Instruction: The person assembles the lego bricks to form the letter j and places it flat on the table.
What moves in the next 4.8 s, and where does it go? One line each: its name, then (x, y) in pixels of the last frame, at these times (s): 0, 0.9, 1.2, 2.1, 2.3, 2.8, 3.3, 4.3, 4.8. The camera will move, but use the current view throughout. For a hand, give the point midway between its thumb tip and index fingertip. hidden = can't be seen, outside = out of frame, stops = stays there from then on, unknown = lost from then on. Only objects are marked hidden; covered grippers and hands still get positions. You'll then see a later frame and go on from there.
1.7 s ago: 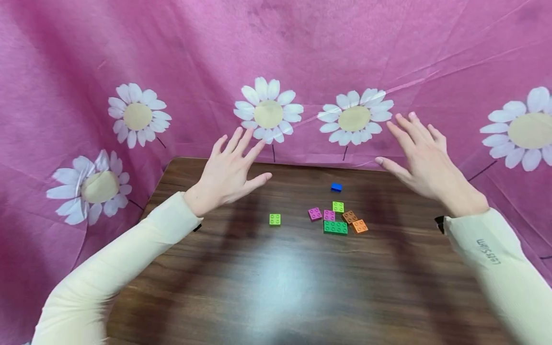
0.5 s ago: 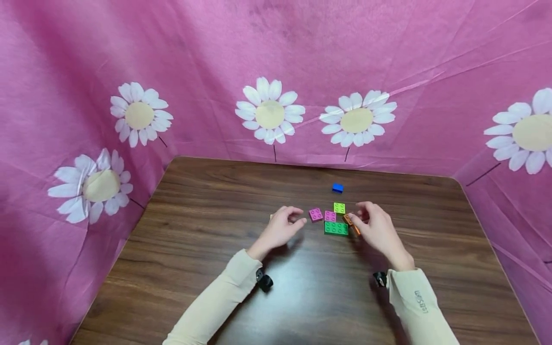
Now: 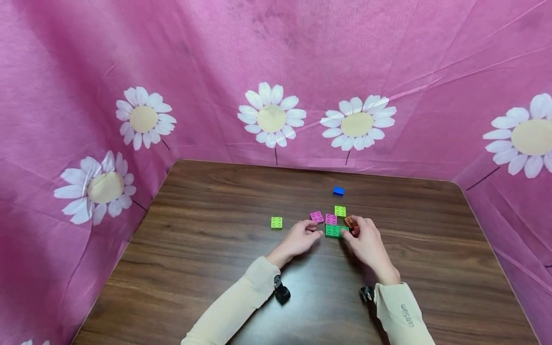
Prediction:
long dark green lego brick: (336, 231) (335, 231) (334, 231) (321, 233) (318, 233) (314, 233) (310, 233) stops
left hand: (326, 231) (332, 235) (332, 234) (322, 236) (318, 236) (312, 237) (310, 234) (308, 234) (299, 225)
right hand: (354, 226) (349, 233) (348, 233) (335, 237) (331, 237) (325, 237) stops

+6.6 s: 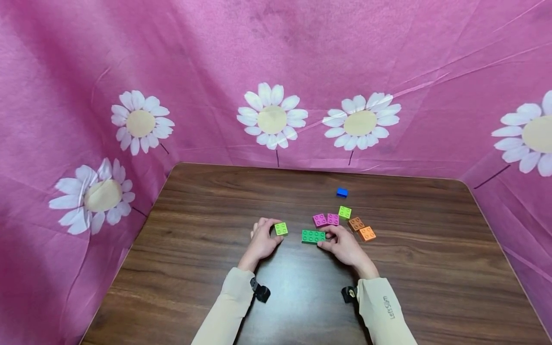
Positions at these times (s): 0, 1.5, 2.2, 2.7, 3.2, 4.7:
lime green square lego brick: (281, 229) (299, 231) stops
left hand: (287, 233) (307, 235) (310, 237) stops

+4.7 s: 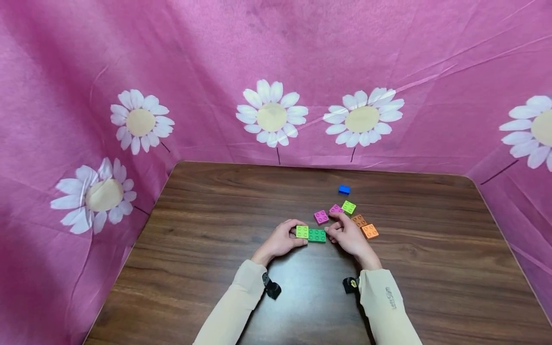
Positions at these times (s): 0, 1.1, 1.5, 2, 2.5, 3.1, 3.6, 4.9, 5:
pink square lego brick: (321, 217) (320, 218) (320, 218) (321, 217) (323, 221) (324, 225) (323, 225) (324, 229) (324, 229)
right hand: (334, 223) (328, 220) (329, 220) (329, 221) (332, 227) (332, 231) (329, 230) (329, 234) (328, 235)

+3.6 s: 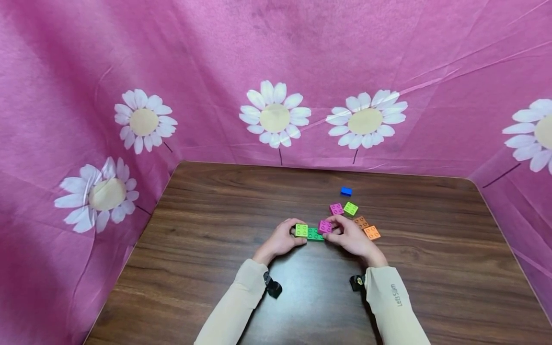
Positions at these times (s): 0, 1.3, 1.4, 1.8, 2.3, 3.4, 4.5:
right hand: (331, 231) (331, 236) (331, 236) (330, 236) (329, 237) (346, 226) (343, 213)

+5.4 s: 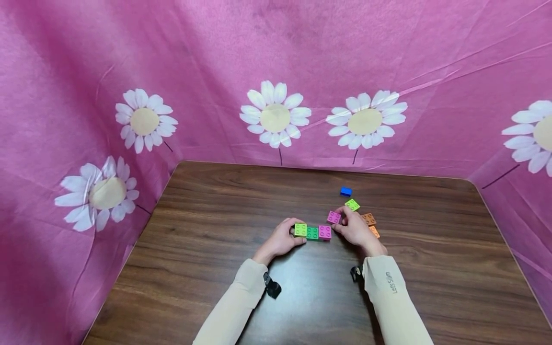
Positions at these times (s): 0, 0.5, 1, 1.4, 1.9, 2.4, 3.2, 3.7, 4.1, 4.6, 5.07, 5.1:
pink square lego brick: (334, 218) (334, 219) (335, 221) (336, 222) (329, 223) (325, 225) stops
right hand: (342, 220) (343, 222) (343, 225) (344, 226) (337, 229) (331, 230) stops

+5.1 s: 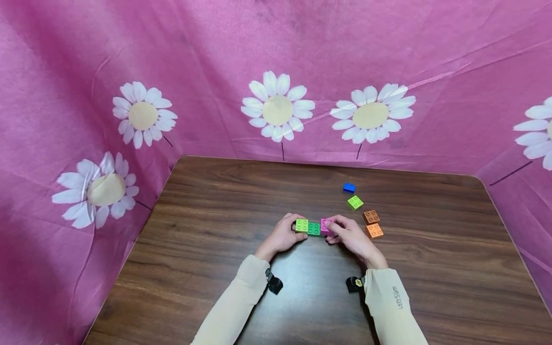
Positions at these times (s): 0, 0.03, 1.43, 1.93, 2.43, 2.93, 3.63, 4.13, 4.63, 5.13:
brown square lego brick: (372, 217) (372, 217) (372, 217) (372, 217) (385, 214) (389, 212) stops
right hand: (333, 226) (333, 226) (337, 217) (351, 214) (365, 212) (364, 204) (362, 207) (362, 212) stops

